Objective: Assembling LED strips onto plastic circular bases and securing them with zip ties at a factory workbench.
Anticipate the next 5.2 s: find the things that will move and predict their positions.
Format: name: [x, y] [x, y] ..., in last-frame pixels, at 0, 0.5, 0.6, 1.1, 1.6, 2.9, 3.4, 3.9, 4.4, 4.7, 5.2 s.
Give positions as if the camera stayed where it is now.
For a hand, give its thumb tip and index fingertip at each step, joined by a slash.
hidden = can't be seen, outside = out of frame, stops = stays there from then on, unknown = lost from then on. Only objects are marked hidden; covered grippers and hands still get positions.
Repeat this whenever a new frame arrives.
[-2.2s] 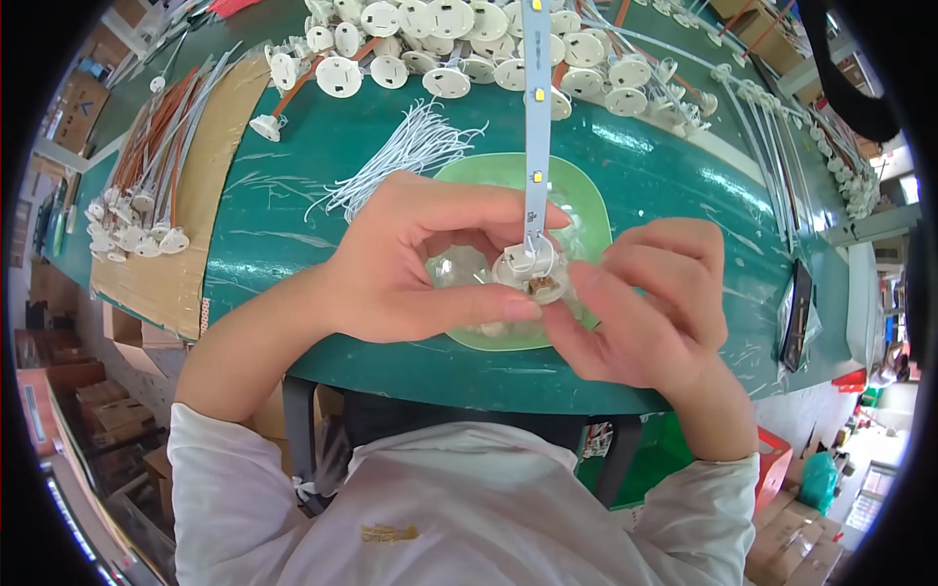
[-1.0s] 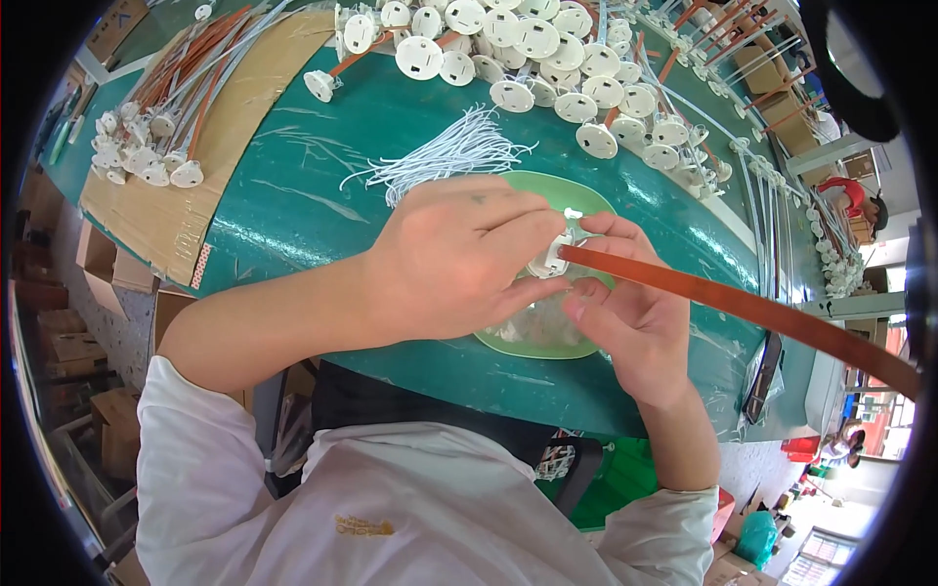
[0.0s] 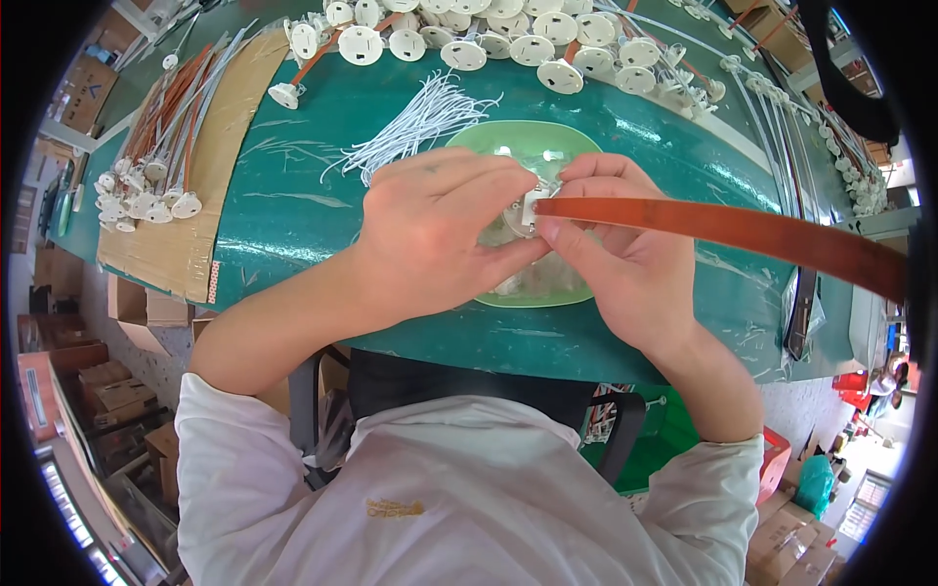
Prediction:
LED strip with round white base: [667, 217] [525, 104] [523, 105] [544, 125] [528, 93] [461, 84] [467, 53] [459, 43] [481, 51] [453, 39] [457, 42]
left hand: [527, 233]/[529, 186] [543, 239]/[553, 170] [544, 249]/[563, 167] [542, 272]/[573, 191] [540, 238]/[571, 165] [510, 225]/[545, 139] [493, 231]/[527, 132] [485, 189]/[516, 106] [503, 219]/[529, 131] [474, 174]/[503, 95] [477, 177]/[508, 99]
right hand: [543, 236]/[540, 219] [608, 205]/[621, 167] [611, 210]/[624, 170] [573, 239]/[599, 216] [590, 213]/[601, 182] [515, 248]/[534, 197] [613, 173]/[589, 160] [569, 180]/[566, 142] [574, 191]/[569, 185] [668, 108]/[657, 104] [702, 78]/[682, 83]

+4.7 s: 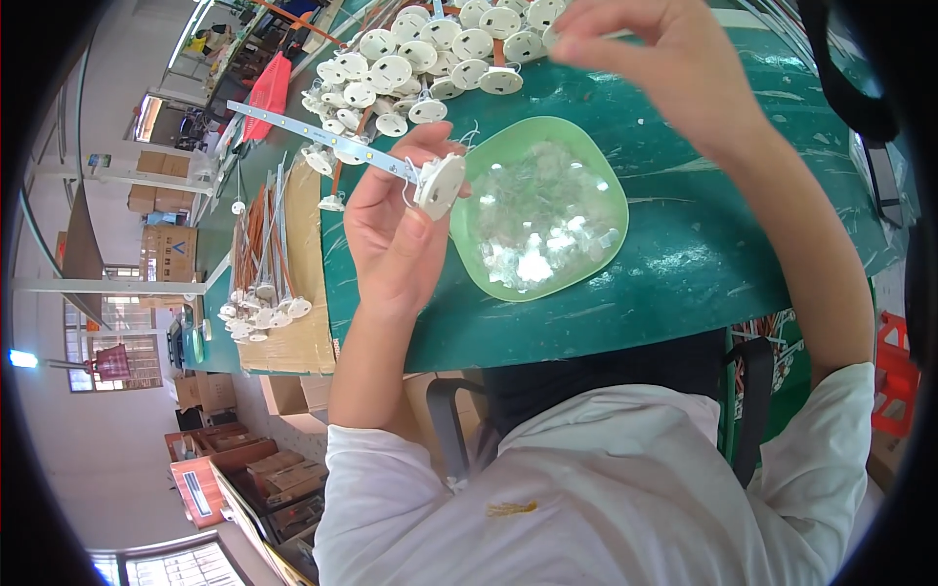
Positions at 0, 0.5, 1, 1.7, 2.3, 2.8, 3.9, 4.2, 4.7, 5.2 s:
LED strip with round white base: [355, 148] [359, 147] [388, 154] [399, 144] [407, 144] [406, 143] [405, 142] [410, 140] stops
left hand: [418, 221]/[426, 148] [422, 222]/[432, 147] [483, 243]/[477, 167] [537, 274]/[525, 199] [545, 267]/[532, 195] [552, 265]/[541, 207] [550, 261]/[537, 202] [553, 252]/[538, 201] [536, 250]/[524, 187] [531, 252]/[522, 186]
right hand: [565, 51]/[562, 52] outside/[589, 10] [575, 2]/[578, 7] [524, 52]/[525, 58] [538, 163]/[522, 154] [538, 165]/[531, 163] [544, 182]/[522, 168] [542, 179]/[540, 174] [549, 159]/[546, 146] [611, 68]/[616, 62]

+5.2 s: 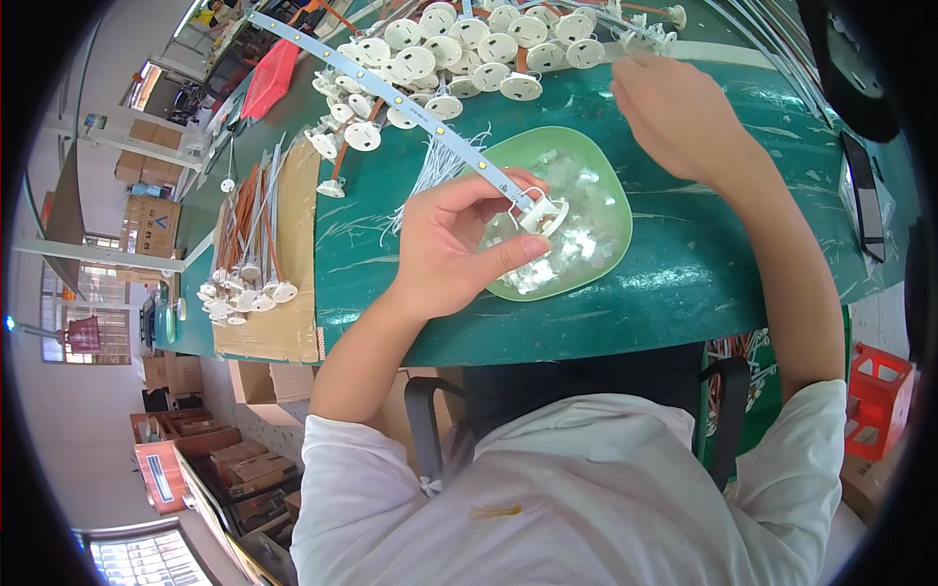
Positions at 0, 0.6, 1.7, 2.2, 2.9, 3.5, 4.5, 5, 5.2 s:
LED strip with round white base: [437, 127] [434, 131] [389, 172] [392, 177] [406, 176] [393, 154] [399, 224] stops
left hand: [539, 253]/[537, 189] [550, 262]/[548, 199] [480, 209]/[463, 139] [486, 218]/[463, 152] [477, 242]/[474, 155] [472, 228]/[467, 134] [478, 236]/[478, 155] [480, 219]/[482, 149] [479, 221]/[485, 151]
right hand: [627, 90]/[632, 84] [562, 185]/[545, 175] [534, 201]/[532, 196] [531, 208]/[525, 202] [552, 246]/[534, 204] [529, 221]/[524, 195] [529, 226]/[518, 221] [524, 205]/[520, 200] [526, 205]/[520, 202]

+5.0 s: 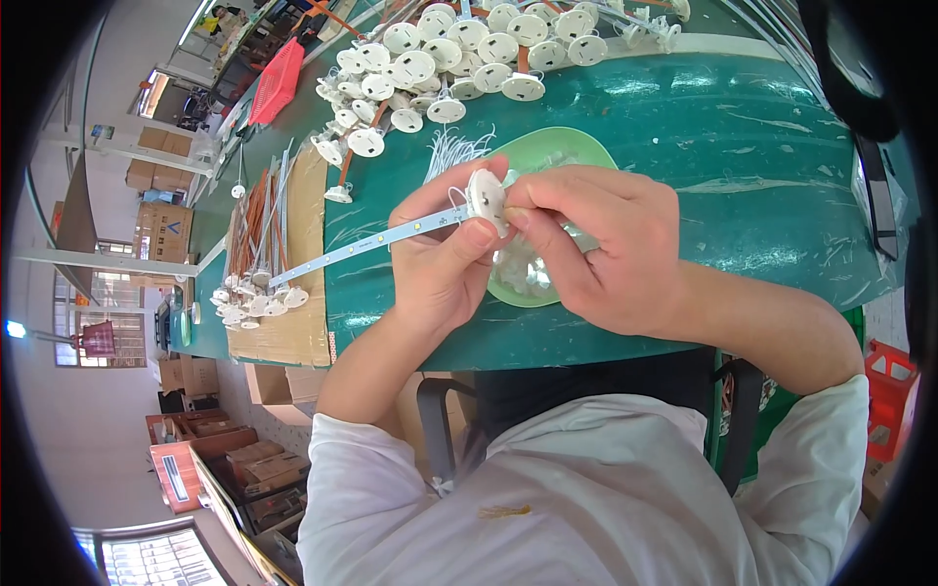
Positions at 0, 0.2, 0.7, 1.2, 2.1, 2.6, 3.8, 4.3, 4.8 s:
LED strip with round white base: [402, 231] [403, 233] [402, 225] [407, 225] [247, 145] hidden hidden hidden hidden
left hand: [479, 227]/[482, 154] [479, 229]/[485, 155] [455, 212]/[478, 150] [472, 211]/[486, 156] [332, 222]/[319, 202] [236, 290]/[225, 286] [475, 42]/[472, 15] [478, 33]/[473, 23] [493, 181]/[499, 141]
right hand: [526, 211]/[520, 206] [528, 210]/[520, 208] [525, 206]/[520, 200] [522, 208]/[520, 207] [564, 112]/[559, 98] [582, 90]/[584, 88] [559, 129]/[566, 124] [567, 131]/[572, 127] [550, 143]/[545, 90]

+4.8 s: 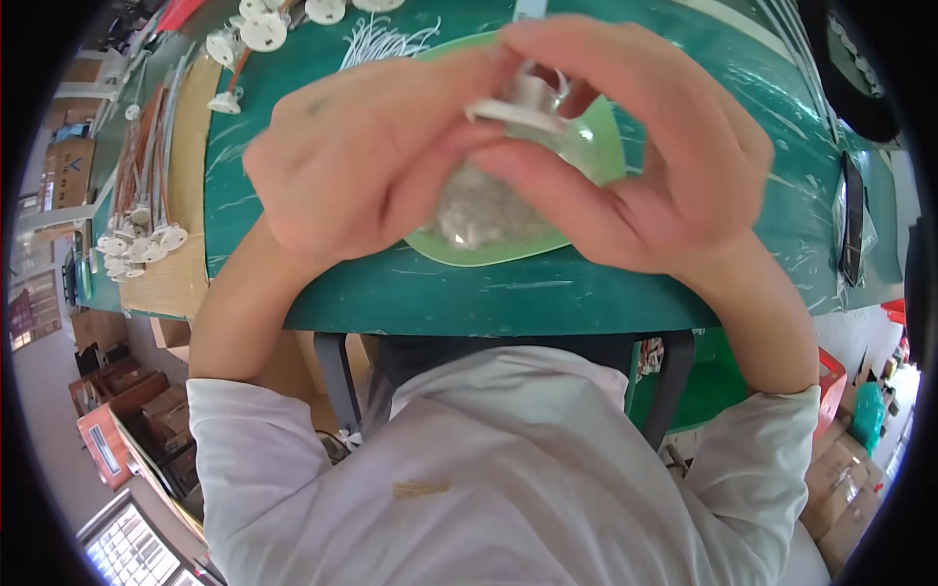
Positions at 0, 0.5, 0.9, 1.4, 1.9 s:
LED strip with round white base: [528, 59] [476, 50] [482, 32] outside outside
left hand: [443, 87]/[469, 26] [454, 111]/[449, 67] [454, 111]/[447, 117] [449, 129]/[419, 136] [453, 156]/[443, 141]
right hand: [535, 51]/outside [532, 99]/[547, 81] [542, 100]/[567, 82] [553, 137]/[536, 105] [532, 109]/[531, 66]

